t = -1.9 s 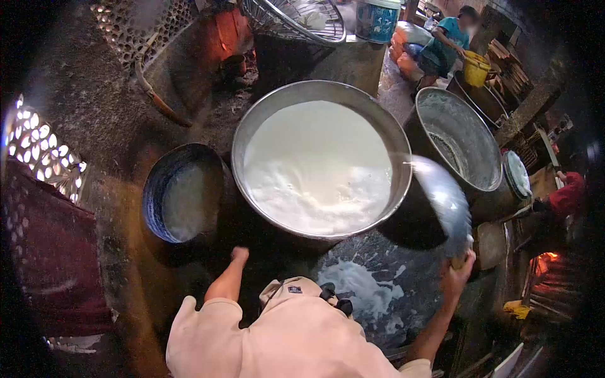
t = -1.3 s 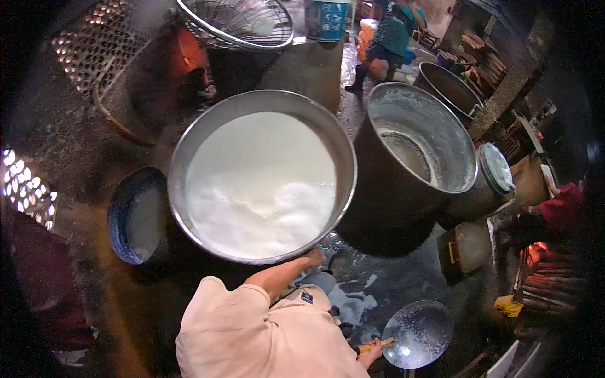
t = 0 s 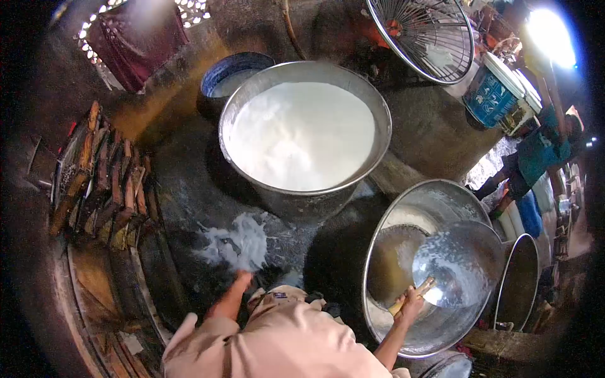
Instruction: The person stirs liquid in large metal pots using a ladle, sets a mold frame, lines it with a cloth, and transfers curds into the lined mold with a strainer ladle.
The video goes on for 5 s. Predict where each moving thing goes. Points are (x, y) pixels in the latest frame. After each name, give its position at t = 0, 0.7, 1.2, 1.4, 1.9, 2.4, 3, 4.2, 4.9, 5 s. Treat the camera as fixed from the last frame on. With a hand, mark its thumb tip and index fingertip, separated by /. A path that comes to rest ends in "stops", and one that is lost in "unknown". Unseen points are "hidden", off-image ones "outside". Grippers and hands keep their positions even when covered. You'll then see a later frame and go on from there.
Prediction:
wide metal ladle with wooden handle: (457, 266) (456, 287) (434, 276) (424, 279) (395, 268) (436, 248) (343, 156) (302, 138) (438, 238) (432, 259)
left hand: (249, 274)/(249, 272) (334, 244)/(333, 243) (368, 235)/(355, 236) (355, 242)/(343, 237) (368, 237)/(357, 238) (332, 231)/(330, 232) (239, 168)/(239, 175) (238, 172)/(239, 178) (378, 216)/(372, 214) (374, 222)/(368, 222)
right hand: (412, 287)/(414, 289) (423, 302)/(422, 306) (429, 301)/(432, 303) (419, 295)/(422, 300) (379, 291)/(378, 293) (436, 292)/(437, 292) (346, 205)/(349, 205) (302, 161)/(297, 167) (420, 267)/(420, 270) (415, 289)/(416, 291)

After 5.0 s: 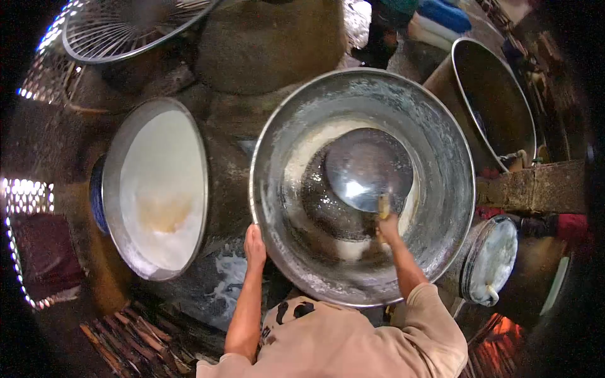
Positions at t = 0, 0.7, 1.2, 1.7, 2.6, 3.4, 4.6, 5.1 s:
wide metal ladle with wooden handle: (369, 171) (360, 194) (345, 169) (245, 169) (139, 207) (160, 167) (354, 188) (337, 151)
left hand: (255, 227)/(256, 223) (258, 225)/(257, 228) (250, 232)/(254, 227) (176, 285)/(185, 282) (151, 273)/(153, 272) (180, 275)/(183, 275) (262, 221)/(263, 227) (236, 241)/(242, 237)
right hand: (376, 217)/(379, 217) (361, 227)/(362, 227) (354, 221)/(356, 221) (298, 219)/(300, 220) (155, 235)/(156, 235) (191, 206)/(197, 197) (355, 223)/(355, 227) (340, 208)/(344, 209)

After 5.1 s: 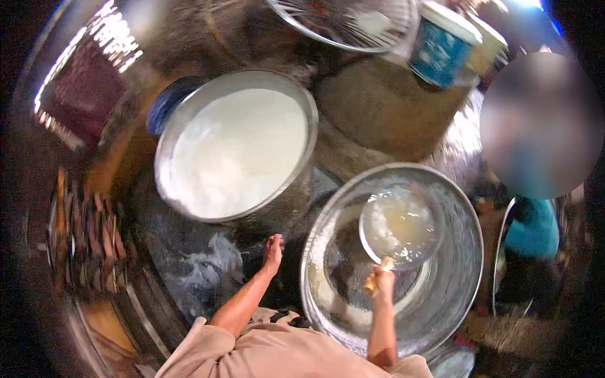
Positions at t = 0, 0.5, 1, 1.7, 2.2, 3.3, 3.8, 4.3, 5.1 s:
wide metal ladle with wooden handle: (401, 225) (279, 169) (202, 143) (219, 151) (337, 170) (377, 248) (363, 189) (204, 151) (204, 147)
left hand: (276, 235)/(279, 236) (172, 209)/(178, 210) (172, 201)/(175, 205) (173, 201)/(179, 206) (220, 234)/(226, 236) (307, 236)/(301, 239) (198, 234)/(204, 234) (173, 200)/(177, 208) (168, 198)/(171, 203)
right hand: (375, 266)/(377, 268) (287, 220)/(288, 222) (202, 177)/(203, 178) (220, 175)/(217, 182) (327, 226)/(334, 227) (351, 274)/(351, 276) (345, 241)/(345, 245) (204, 190)/(206, 192) (207, 175)/(210, 175)

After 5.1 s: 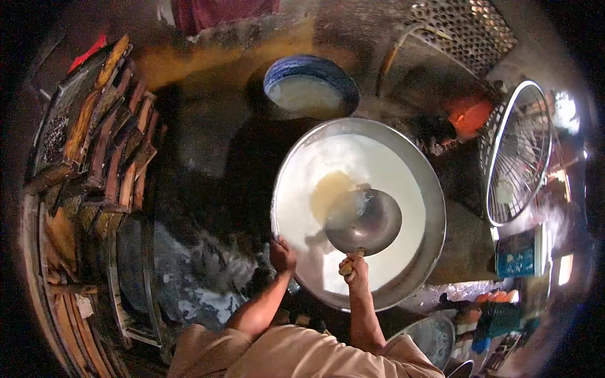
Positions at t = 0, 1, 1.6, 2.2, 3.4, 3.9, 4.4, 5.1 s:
wide metal ladle with wooden handle: (363, 222) (392, 367) (381, 346) (432, 326) (391, 252) (388, 356) (319, 352) hidden
square wooden mold frame with grid base: (78, 115) (78, 115) (78, 115) (78, 115) (78, 115) (78, 115) (78, 115) (38, 168)
left hand: (282, 237)/(277, 240) (375, 339)/(366, 336) (376, 342)/(362, 341) (267, 253)/(269, 250) (281, 241)/(279, 245) (226, 310)/(227, 309) (199, 316)/(200, 313) (71, 175)/(73, 170)
right hand: (349, 255)/(351, 256) outside (357, 357)/(357, 357) (401, 351)/(400, 353) (374, 291)/(379, 289) outside/(413, 374) (365, 373)/(366, 365) (270, 300)/(272, 299)

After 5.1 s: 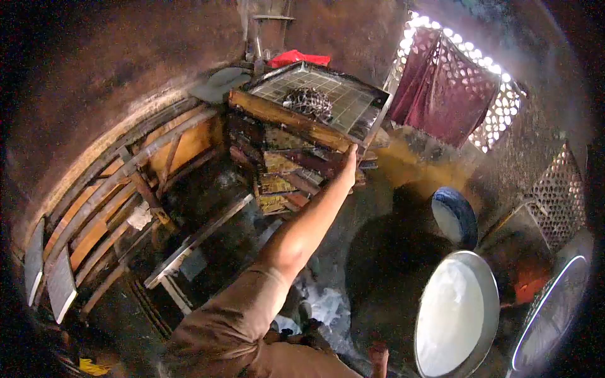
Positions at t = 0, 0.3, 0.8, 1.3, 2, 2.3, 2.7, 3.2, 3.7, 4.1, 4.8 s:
square wooden mold frame with grid base: (312, 102) (316, 103) (280, 150) (221, 227) (191, 261) (194, 261) (199, 263) (197, 269) stops
brown and white plaid cloth: (307, 103) (313, 102) (259, 131) (192, 240) (177, 265) (179, 266) (174, 260) (241, 267) (303, 283) (285, 306) outside
left hand: (357, 152)/(351, 149) (362, 139)/(356, 136) (194, 200)/(194, 204) (185, 277)/(187, 274) (170, 294)/(171, 296) (171, 291)/(171, 296) (180, 269)/(165, 265) (247, 268)/(239, 266) (299, 291)/(282, 276) (292, 313)/(280, 308) outside
right hand: (375, 347)/(374, 347) (379, 300)/(378, 299) (403, 158)/(383, 165) (284, 180)/(283, 175) (243, 235)/(244, 228) (241, 243)/(243, 237) (247, 243)/(247, 241) (270, 271)/(270, 270) (307, 244)/(303, 240) (304, 284)/(309, 272) (290, 305)/(288, 295)

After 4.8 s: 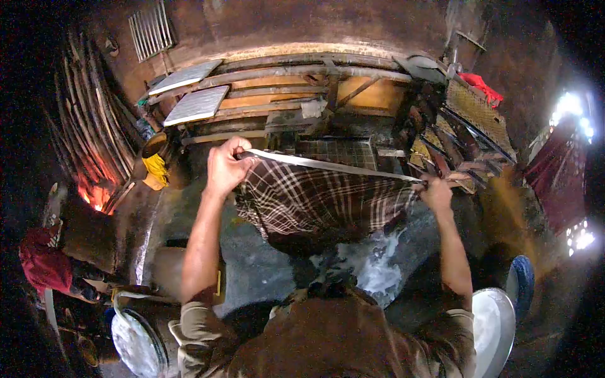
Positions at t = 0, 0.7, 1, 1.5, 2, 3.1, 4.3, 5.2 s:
brown and white plaid cloth: (323, 200) (309, 191) (313, 188) (346, 191) (388, 141) (348, 150) (335, 193) (344, 212)
left hand: (250, 158)/(245, 151) (157, 153)/(160, 148) (167, 139)/(164, 133) (184, 176)/(192, 182) (209, 153)/(216, 150) (262, 111)/(266, 116) (283, 226)/(285, 226) (277, 289)/(272, 287)
right hand: (420, 187)/(424, 179) (492, 156)/(487, 143) (491, 159)/(492, 145) (506, 181)/(505, 178) (494, 139)/(490, 132) (429, 129)/(428, 130) (399, 241)/(400, 240) (417, 288)/(417, 285)

